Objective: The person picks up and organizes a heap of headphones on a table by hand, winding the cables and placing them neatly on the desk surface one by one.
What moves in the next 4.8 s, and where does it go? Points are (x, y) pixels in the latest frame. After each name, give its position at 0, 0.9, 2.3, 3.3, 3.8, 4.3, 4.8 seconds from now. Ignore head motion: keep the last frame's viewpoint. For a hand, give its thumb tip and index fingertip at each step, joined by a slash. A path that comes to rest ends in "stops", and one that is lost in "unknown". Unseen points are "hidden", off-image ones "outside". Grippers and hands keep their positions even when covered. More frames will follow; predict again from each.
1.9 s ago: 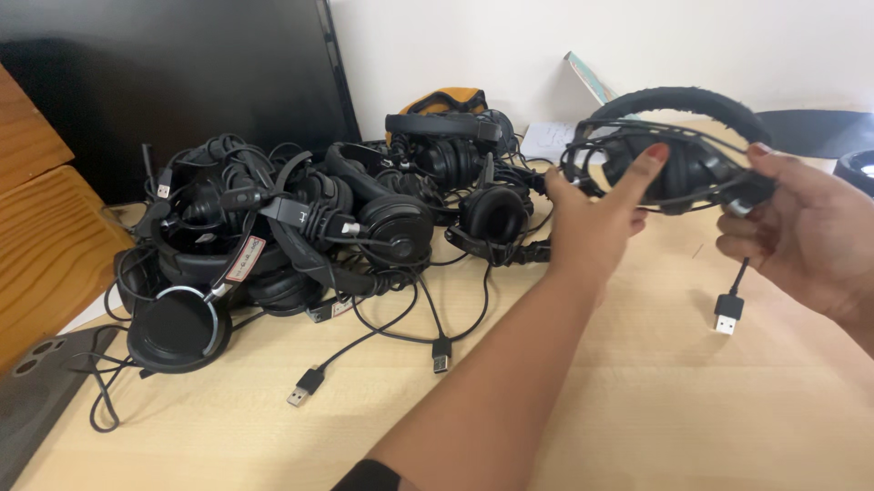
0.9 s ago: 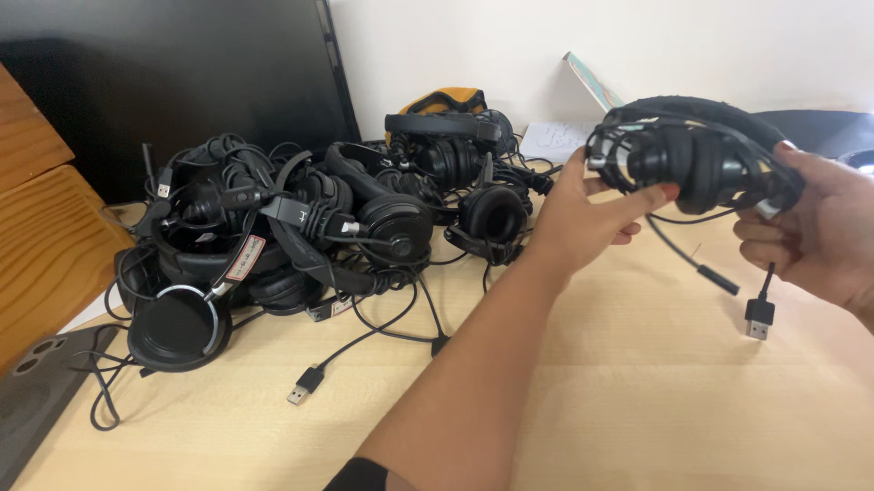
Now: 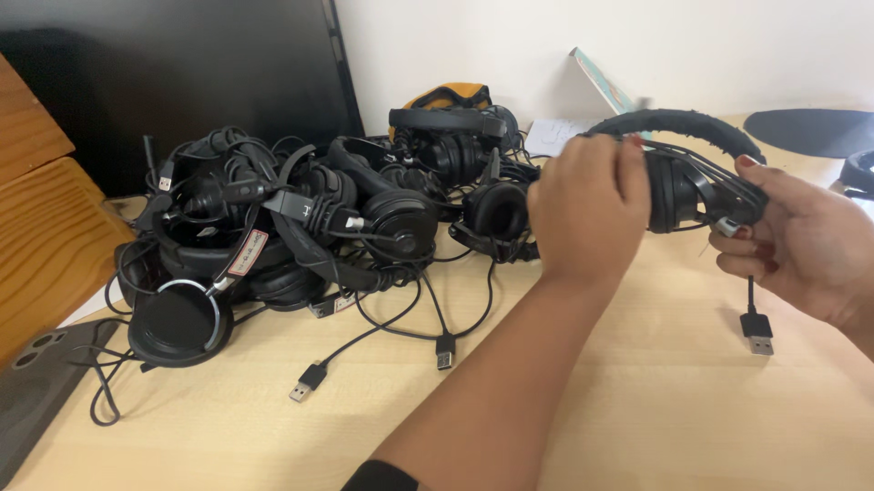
black headset with worn padded headband: (665, 180) (655, 167) (595, 159) (649, 170) (646, 174) (659, 181) (649, 187)
left hand: (636, 140)/(618, 172) (646, 145)/(591, 170) (617, 154)/(569, 140) (682, 187)/(628, 156) (682, 184)/(627, 155) (699, 196)/(637, 163) (683, 190)/(627, 172)
right hand: (741, 164)/(744, 198) (742, 170)/(727, 197) (730, 202)/(694, 206) (698, 200)/(677, 176) (716, 198)/(698, 178) (731, 190)/(705, 180) (736, 178)/(700, 183)

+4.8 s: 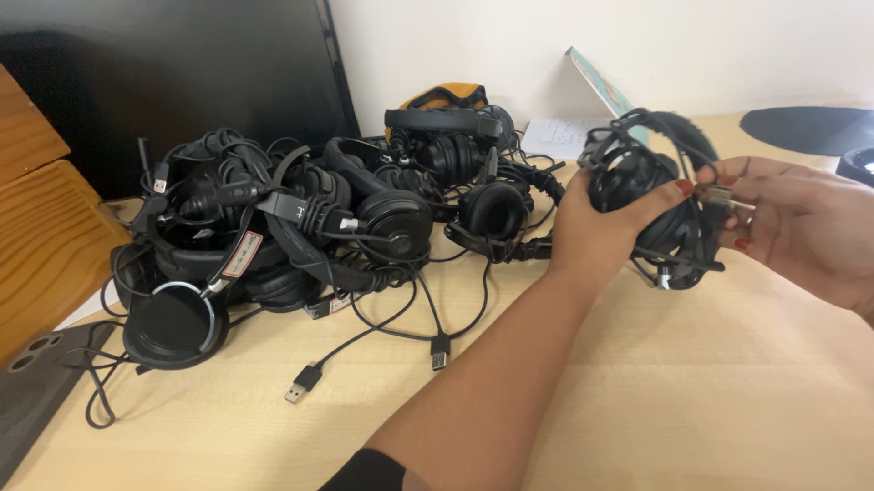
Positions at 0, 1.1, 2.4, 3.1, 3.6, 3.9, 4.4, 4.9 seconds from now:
black headset with worn padded headband: (647, 185) (670, 181) (652, 215) (648, 222) (645, 201) (658, 184) (651, 192) (677, 188)
left hand: (680, 189)/(625, 170) (728, 201)/(639, 151) (667, 188)/(629, 190) (664, 187)/(611, 200) (631, 162)/(575, 197) (675, 172)/(600, 178) (681, 190)/(585, 185) (682, 161)/(604, 180)
right hand: (734, 176)/(698, 181) (727, 187)/(715, 171) (712, 193)/(718, 144) (705, 193)/(697, 170) (644, 257)/(660, 161) (667, 232)/(673, 159) (715, 188)/(692, 161) (675, 238)/(685, 170)

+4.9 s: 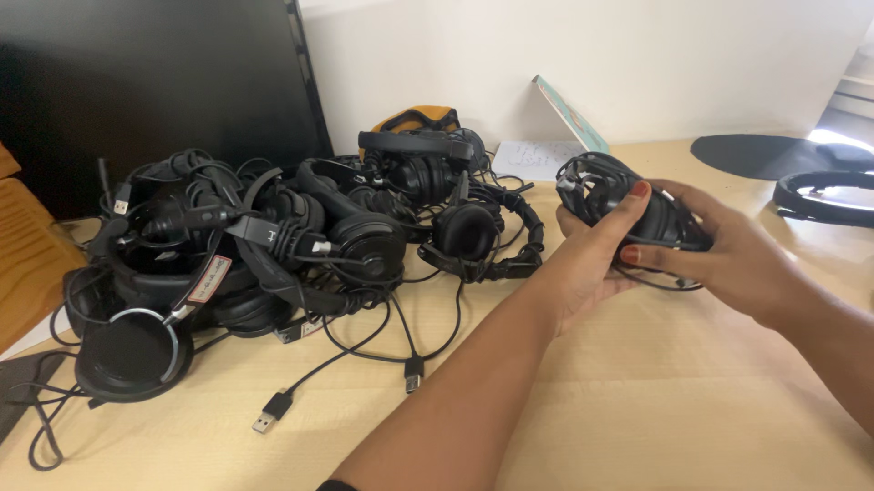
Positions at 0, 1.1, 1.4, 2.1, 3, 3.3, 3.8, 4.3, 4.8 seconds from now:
black headset with worn padded headband: (639, 213) (736, 201) (740, 205) (740, 206) (738, 191) (750, 185) (768, 181) (769, 181) (776, 162)
black headset with cable-wrapped headband: (481, 233) (481, 233) (481, 233) (481, 233) (481, 233) (481, 233) (481, 233) (481, 233) (516, 214)
left hand: (642, 189)/(574, 203) (594, 197)/(577, 220) (597, 197)/(583, 223) (597, 199)/(594, 229) (610, 209)/(601, 222) (599, 219)/(592, 208) (568, 222)/(570, 210) (443, 196)/(437, 197) (492, 146)/(486, 173)
right hand: (639, 259)/(646, 195) (716, 232)/(764, 190) (720, 229)/(774, 189) (715, 197)/(791, 146) (744, 236)/(698, 202) (760, 230)/(716, 191) (758, 241)/(738, 197) (737, 243)/(725, 198) (642, 230)/(638, 176)

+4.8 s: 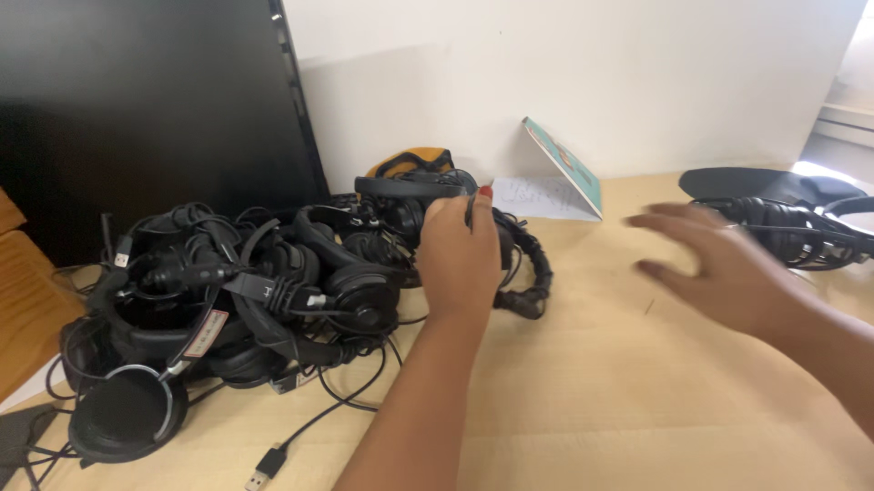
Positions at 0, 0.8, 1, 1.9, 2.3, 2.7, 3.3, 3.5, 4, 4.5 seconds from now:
black headset with cable-wrapped headband: (508, 259) (564, 267) (571, 264) (549, 267) (555, 262) (582, 251) (706, 182) (674, 207) (644, 298) (663, 326)
left hand: (483, 192)/(478, 217) (528, 207)/(539, 205) (593, 258)/(534, 203) (523, 251)/(501, 225) (539, 257)/(497, 230) (531, 233)/(526, 219) (470, 211)/(466, 205) (464, 198)/(468, 197) (602, 250)/(590, 256) (613, 245)/(578, 252)
right hand: (635, 270)/(629, 216) (588, 279)/(570, 255) (595, 263)/(580, 254) (569, 292)/(575, 300) (605, 272)/(592, 254) (622, 252)/(622, 249) (801, 138)/(785, 168) (754, 154)/(751, 171) (663, 207)/(644, 228) (645, 234)/(630, 249)

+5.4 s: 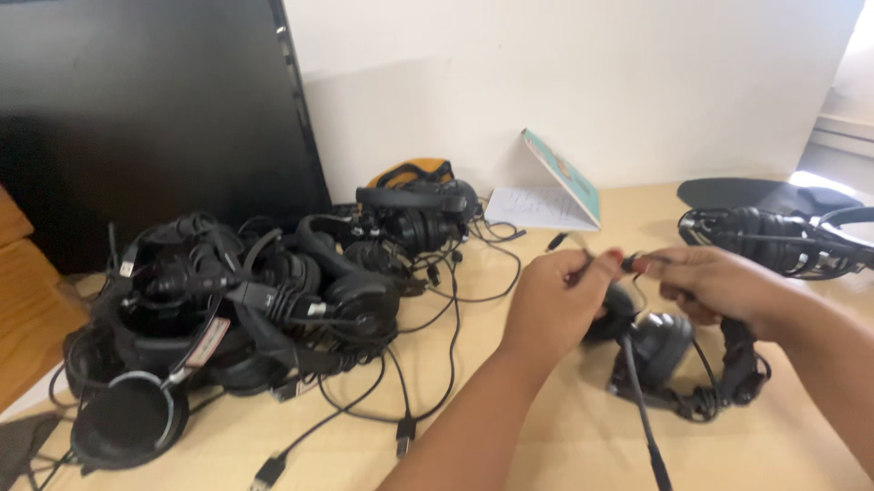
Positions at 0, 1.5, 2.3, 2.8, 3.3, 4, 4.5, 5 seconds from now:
black headset with cable-wrapped headband: (662, 334) (642, 327) (603, 368) (601, 365) (589, 328) (592, 327) (606, 323) (605, 283)
left hand: (613, 263)/(613, 289) (578, 320)/(566, 302) (548, 321)/(528, 321) (564, 290)/(525, 307) (526, 264)/(512, 287) (515, 270)/(524, 279) (548, 264)/(549, 276) (576, 263)/(566, 279)
right hand: (642, 260)/(642, 283) (697, 218)/(697, 184) (641, 271)/(601, 283) (632, 271)/(631, 302) (548, 362)/(565, 337) (590, 328)/(573, 325) (610, 298)/(607, 296) (590, 337)/(587, 316)

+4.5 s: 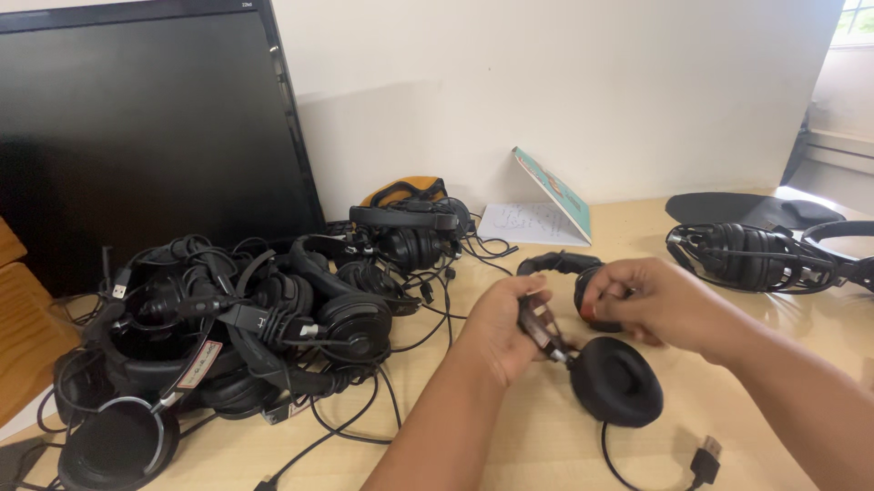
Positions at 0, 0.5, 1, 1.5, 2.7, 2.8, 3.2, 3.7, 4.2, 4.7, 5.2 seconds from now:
black headset with cable-wrapped headband: (594, 334) (590, 295) (597, 290) (593, 338) (584, 325) (583, 326) (575, 326) (562, 302) (588, 282) (581, 276) (603, 269)
left hand: (537, 277)/(538, 289) (563, 276)/(555, 291) (538, 242)/(537, 277) (562, 314)/(527, 290) (521, 315)/(517, 329) (516, 317)/(516, 333) (515, 306)/(498, 312) (494, 258)/(493, 275) (518, 260)/(523, 241) (533, 259)/(534, 243) (547, 262)/(537, 265)
right hand: (597, 310)/(594, 308) (576, 349)/(574, 327) (590, 331)/(577, 306) (570, 317)/(578, 316) (576, 299)/(571, 290) (577, 299)/(576, 296) (583, 302)/(585, 302) (632, 354)/(628, 361) (660, 281)/(658, 283) (567, 328)/(571, 245) (614, 259)/(605, 234)

